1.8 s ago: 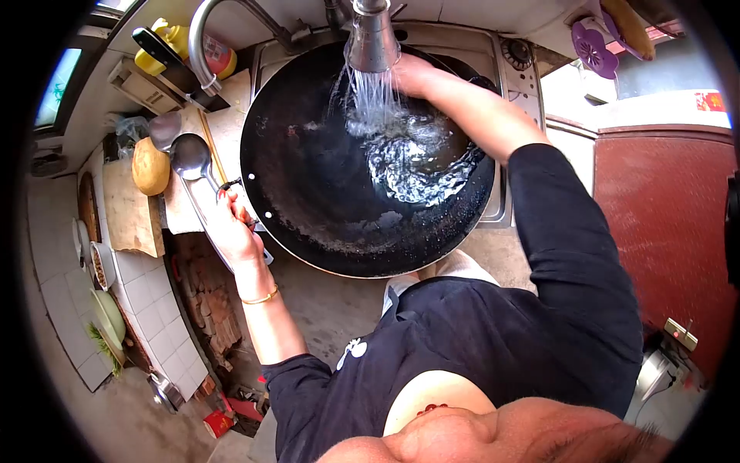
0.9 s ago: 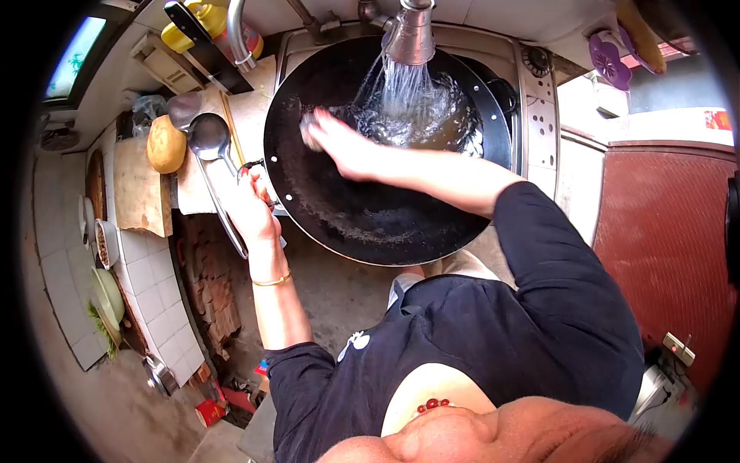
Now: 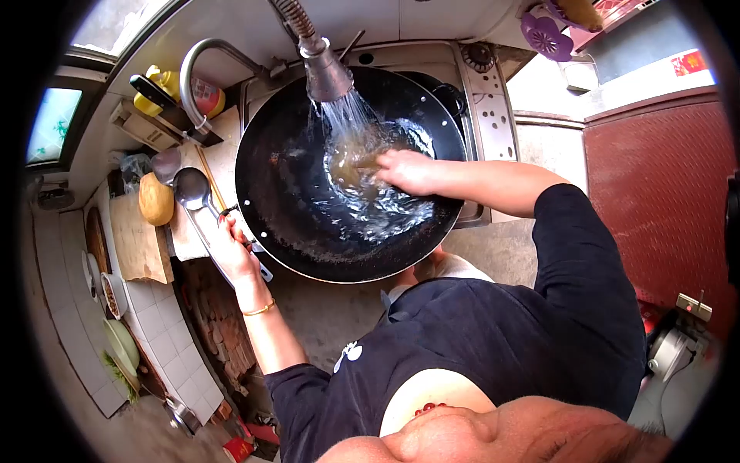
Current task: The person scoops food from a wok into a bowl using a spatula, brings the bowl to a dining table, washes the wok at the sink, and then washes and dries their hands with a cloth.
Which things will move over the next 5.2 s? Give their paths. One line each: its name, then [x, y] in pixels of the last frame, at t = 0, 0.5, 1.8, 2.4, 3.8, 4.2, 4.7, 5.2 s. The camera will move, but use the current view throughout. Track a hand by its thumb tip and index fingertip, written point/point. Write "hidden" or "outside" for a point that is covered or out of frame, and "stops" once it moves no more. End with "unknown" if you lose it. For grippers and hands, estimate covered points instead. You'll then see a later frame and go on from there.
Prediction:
black two-handled wok: [350, 174] [359, 171] [359, 168] [363, 167] [300, 287] [303, 296] [515, 371] [627, 371]
brownish dish scrubber: [370, 169] [380, 124] [542, 33] [542, 33] hidden hidden hidden hidden
left hand: [221, 219]/[233, 220] [220, 219]/[233, 219] [223, 218]/[232, 221] [224, 219]/[234, 220] [116, 385]/[124, 361] [110, 365]/[116, 340] unknown
right hand: [389, 181]/[383, 176] [387, 130]/[378, 128] [358, 50]/[358, 41] [456, 85]/[447, 75] [368, 151]/[358, 141] [394, 143]/[386, 145] [562, 230]/[544, 231] [550, 383]/[549, 384]

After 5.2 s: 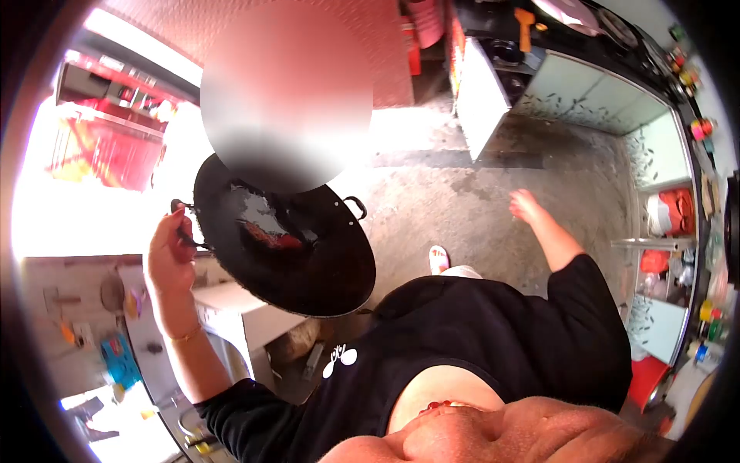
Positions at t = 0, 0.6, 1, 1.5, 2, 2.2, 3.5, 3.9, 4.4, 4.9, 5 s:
black two-handled wok: [286, 237] [400, 91] [431, 75] [442, 74] [445, 71] [447, 75] [456, 80] [446, 72] [446, 72] hidden hidden
left hand: [173, 216]/[178, 210] [376, 43]/[378, 48] [422, 40]/[423, 42] [448, 25]/[449, 28] [451, 23]/[452, 26] [452, 28]/[455, 30] [447, 37]/[450, 39] [397, 87]/[401, 93] [253, 254]/[259, 241] [226, 392]/[220, 377] [222, 397]/[216, 384]
right hand: [510, 195]/[513, 196] [593, 287]/[593, 289] [595, 263]/[594, 265] [579, 285]/[583, 292] [571, 206]/[579, 217] [566, 189]/[576, 202] [590, 189]/[592, 196] [581, 189]/[580, 190] [478, 139]/[475, 139] [211, 291]/[210, 292] [192, 344]/[189, 346]

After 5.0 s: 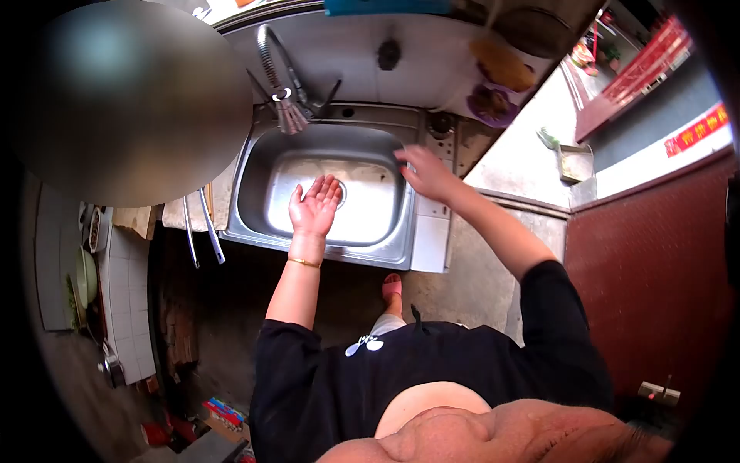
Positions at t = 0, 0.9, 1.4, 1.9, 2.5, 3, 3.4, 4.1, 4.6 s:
left hand: [300, 186]/[323, 176] [296, 136]/[306, 130] [307, 141]/[303, 139] [299, 137]/[310, 135] [293, 144]/[308, 138] [290, 139]/[300, 133] [307, 148]/[314, 141] [324, 202]/[325, 195] [347, 215]/[344, 205]
right hand: [408, 171]/[402, 157] [313, 130]/[304, 134] [295, 137]/[288, 151] [290, 142]/[286, 146] [274, 139]/[274, 132] [303, 149]/[297, 151] [310, 156]/[310, 155] [336, 109]/[338, 106] [378, 187]/[369, 175]

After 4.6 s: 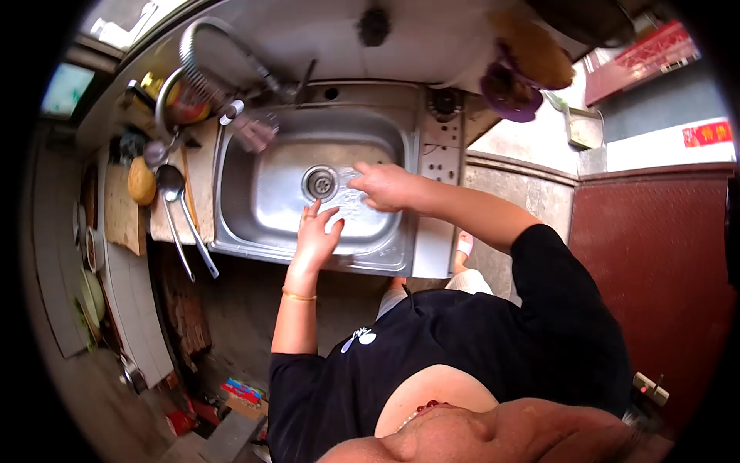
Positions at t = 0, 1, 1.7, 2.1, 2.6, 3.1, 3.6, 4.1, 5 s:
gray and blue hand cloth: hidden [547, 52] [492, 23] outside outside outside outside outside outside
left hand: [338, 224]/[333, 210] [507, 165]/[500, 163] [500, 163]/[496, 166] [522, 149]/[515, 151] [542, 110]/[534, 111] [537, 123]/[529, 125] [538, 122]/[530, 124] unknown
right hand: [371, 189]/[359, 174] [590, 87]/[586, 78] [490, 16]/[482, 14] outside outside outside outside outside outside

